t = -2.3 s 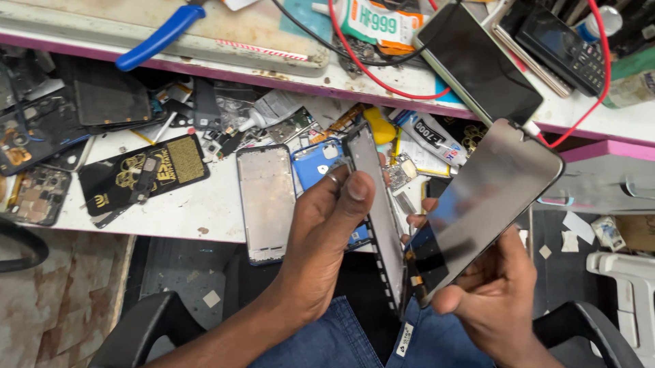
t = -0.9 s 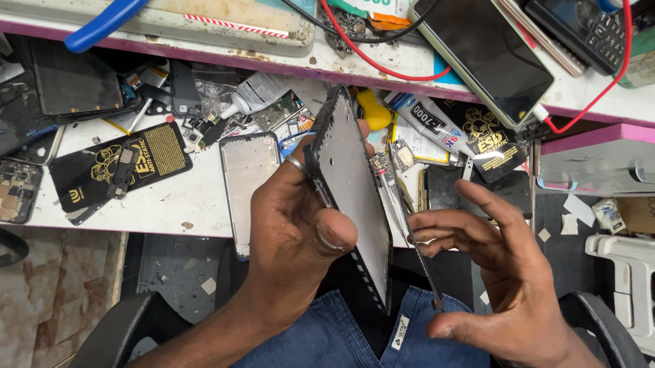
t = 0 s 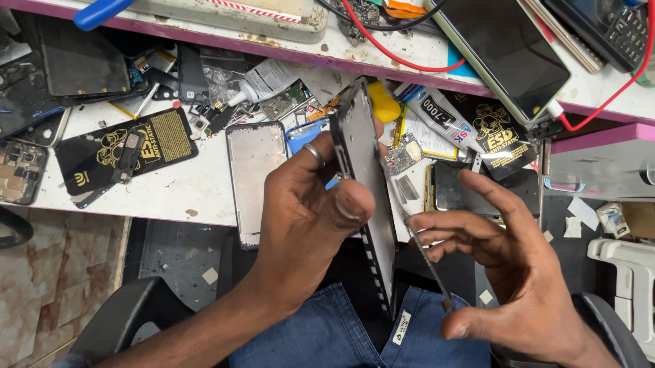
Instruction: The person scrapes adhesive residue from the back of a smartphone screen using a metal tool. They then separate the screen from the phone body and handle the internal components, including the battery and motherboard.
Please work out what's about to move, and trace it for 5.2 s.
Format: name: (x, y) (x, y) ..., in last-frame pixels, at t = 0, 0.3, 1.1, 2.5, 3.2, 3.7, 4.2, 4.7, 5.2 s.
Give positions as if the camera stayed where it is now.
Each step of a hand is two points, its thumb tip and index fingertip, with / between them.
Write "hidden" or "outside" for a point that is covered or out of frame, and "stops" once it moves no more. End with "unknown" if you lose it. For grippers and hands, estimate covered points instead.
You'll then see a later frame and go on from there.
silver phone midframe: (366, 189) (363, 195) (386, 241) (388, 239) (396, 232) (395, 227) (388, 222) (393, 233) (396, 239)
black phone screen panel: (414, 225) (411, 227) (453, 210) (447, 216) (435, 220) (428, 222) (426, 222) (402, 237) (401, 240)
left hand: (356, 199)/(376, 142) (356, 196)/(375, 147) (400, 207)/(409, 189) (398, 199)/(402, 191) (409, 208)/(400, 187) (405, 208)/(388, 189) (403, 206)/(383, 189) (403, 207)/(391, 198) (410, 212)/(390, 196)
right hand: (452, 330)/(467, 171) (450, 331)/(460, 175) (471, 311)/(478, 168) (452, 308)/(458, 185) (429, 304)/(432, 214) (422, 302)/(432, 215) (419, 304)/(432, 214) (408, 321)/(404, 223) (404, 324)/(403, 226)

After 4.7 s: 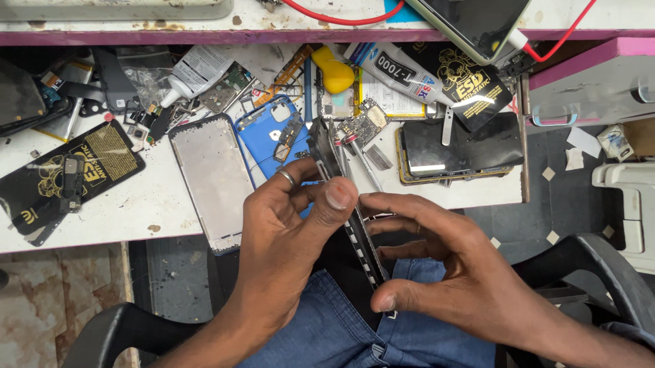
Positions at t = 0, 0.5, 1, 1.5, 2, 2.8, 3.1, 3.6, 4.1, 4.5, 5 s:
silver phone midframe: (348, 215) (354, 219) (356, 225) (358, 231) (326, 258) (348, 239) (367, 229) (386, 197) (394, 176) (389, 178) (364, 211)
black phone screen panel: (358, 217) (360, 219) (361, 225) (365, 220) (374, 251) (361, 222) hidden hidden hidden hidden hidden
left hand: (341, 189)/(347, 173) (352, 192)/(347, 171) (359, 198)/(351, 172) (379, 244)/(367, 178) (356, 316)/(411, 243) (377, 230)/(381, 199) (383, 227)/(357, 203) (361, 199)/(372, 197) (405, 260)/(380, 193) (401, 254)/(378, 192) (395, 265)/(388, 223)
right hand: (377, 305)/(363, 199) (374, 308)/(363, 202) (373, 306)/(360, 213) (380, 270)/(378, 226) (402, 275)/(429, 260) (399, 283)/(385, 254) (398, 291)/(386, 251) (431, 218)/(400, 209) (441, 202)/(407, 193) (435, 205)/(403, 198) (403, 238)/(383, 214)

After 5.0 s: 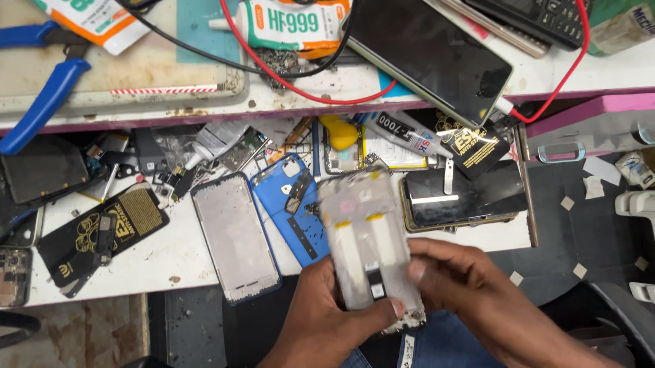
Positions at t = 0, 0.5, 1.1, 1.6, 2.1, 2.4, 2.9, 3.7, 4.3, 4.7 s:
silver phone midframe: (370, 251) (352, 247) (431, 294) (400, 334) (420, 320) (426, 322) (368, 307) (355, 293) (360, 296) (361, 298)
small black charging board: (313, 208) (313, 208) (313, 208) (313, 208) (313, 208) (310, 212) (392, 210) (361, 223) (351, 227) (352, 229)
left hand: (400, 307)/(394, 263) (394, 291)/(377, 248) (270, 223)/(396, 271) (408, 311)/(417, 302) (424, 311)/(413, 321) (428, 318)/(420, 328) (371, 254)/(396, 257) (365, 238)/(373, 238) (367, 242)/(381, 249) (368, 242)/(382, 250)
right hand: (409, 278)/(390, 252) (409, 310)/(385, 235) (466, 239)/(449, 191) (408, 321)/(380, 262) (379, 225)/(379, 205) (342, 217)/(348, 203) (418, 209)/(413, 194) (398, 233)/(391, 211) (392, 233)/(387, 213) (391, 235)/(386, 214)

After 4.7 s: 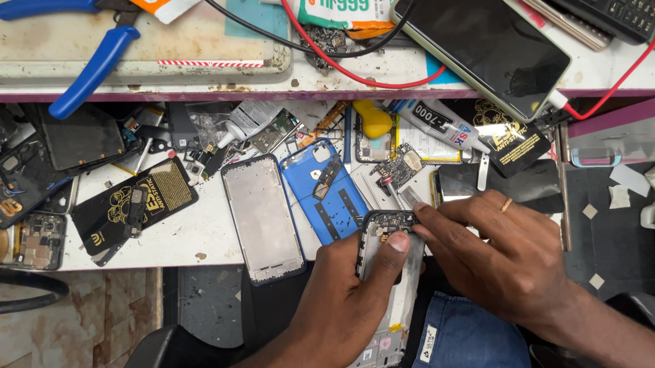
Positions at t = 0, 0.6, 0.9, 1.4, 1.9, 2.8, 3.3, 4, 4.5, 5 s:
silver phone midframe: (389, 291) (393, 294) (394, 295) (395, 297) (397, 297) (406, 303) (410, 305) (415, 312) (417, 305) (416, 310)
small black charging board: (393, 221) (397, 225) (396, 226) (396, 229) (400, 229) (406, 256) (403, 245) (407, 256) (411, 266) (405, 257)
left hand: (402, 236)/(411, 246) (404, 242)/(415, 245) (405, 243)/(415, 245) (407, 244)/(415, 247) (406, 245)/(417, 241) (422, 275)/(419, 287) (413, 265)/(420, 271) (416, 272)/(425, 284) (423, 284)/(424, 293) (418, 274)/(420, 291)
right hand: (423, 231)/(422, 209) (421, 229)/(423, 211) (422, 230)/(419, 211) (420, 232)/(420, 213) (422, 236)/(424, 209) (431, 261)/(419, 248) (422, 253)/(415, 244) (431, 263)/(429, 246) (437, 270)/(442, 251) (433, 265)/(433, 251)

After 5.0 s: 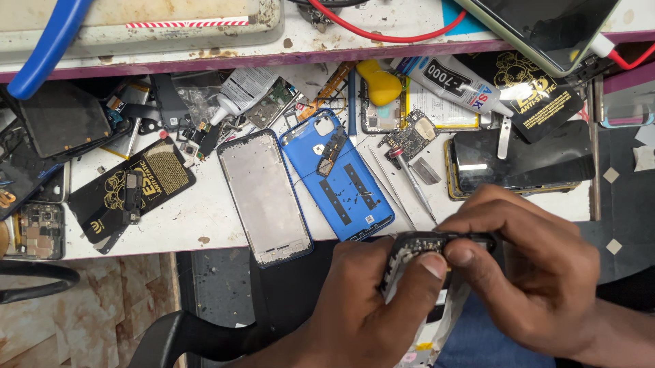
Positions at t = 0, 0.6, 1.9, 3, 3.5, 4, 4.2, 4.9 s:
silver phone midframe: (432, 302) (419, 293) (419, 285) (415, 275) (420, 281) (418, 279) (417, 279) (405, 281)
small black charging board: (420, 245) (405, 225) (410, 216) (413, 205) (414, 210) (412, 208) (412, 206) (406, 208)
left hand: (435, 263)/(437, 280) (407, 236)/(414, 255) (416, 240)/(423, 240) (409, 236)/(420, 240) (404, 221)/(421, 237) (402, 219)/(421, 238) (402, 219)/(420, 237) (403, 220)/(406, 245)
right hand: (452, 251)/(452, 235) (435, 267)/(415, 215) (439, 231)/(412, 207) (441, 222)/(420, 205) (439, 220)/(421, 202) (434, 218)/(417, 205) (437, 219)/(415, 208) (428, 231)/(409, 215)

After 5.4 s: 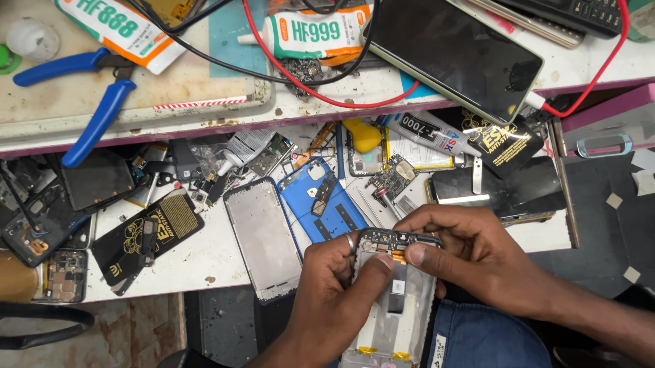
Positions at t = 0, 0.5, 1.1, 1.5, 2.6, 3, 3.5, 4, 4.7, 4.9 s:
silver phone midframe: (392, 305) (388, 298) (351, 208) (284, 272) (329, 256) (334, 252) (360, 266) (361, 268) stops
small black charging board: (389, 241) (385, 229) (424, 229) (347, 341) (351, 322) (352, 315) (365, 336) (364, 332) (366, 337) (366, 339)
phone motherboard: (392, 178) (392, 178) (392, 178) (392, 178) (383, 174) (387, 179) (365, 212) (365, 215) (367, 222) (366, 223)
left hand: (388, 256)/(401, 262) (382, 243)/(400, 253) (263, 179)/(325, 173) (210, 231)/(293, 201) (289, 193)/(353, 204) (310, 200)/(359, 208) (374, 246)/(385, 222) (368, 235)/(385, 225) (370, 240)/(387, 236) (369, 241)/(390, 238)
right hand: (411, 253)/(395, 243) (413, 240)/(394, 235) (399, 262)/(387, 221) (390, 337)/(380, 323) (418, 174)/(422, 161) (418, 175)/(413, 162) (408, 204)/(398, 191) (406, 204)/(395, 192) (403, 211)/(395, 197) (403, 212)/(395, 198)

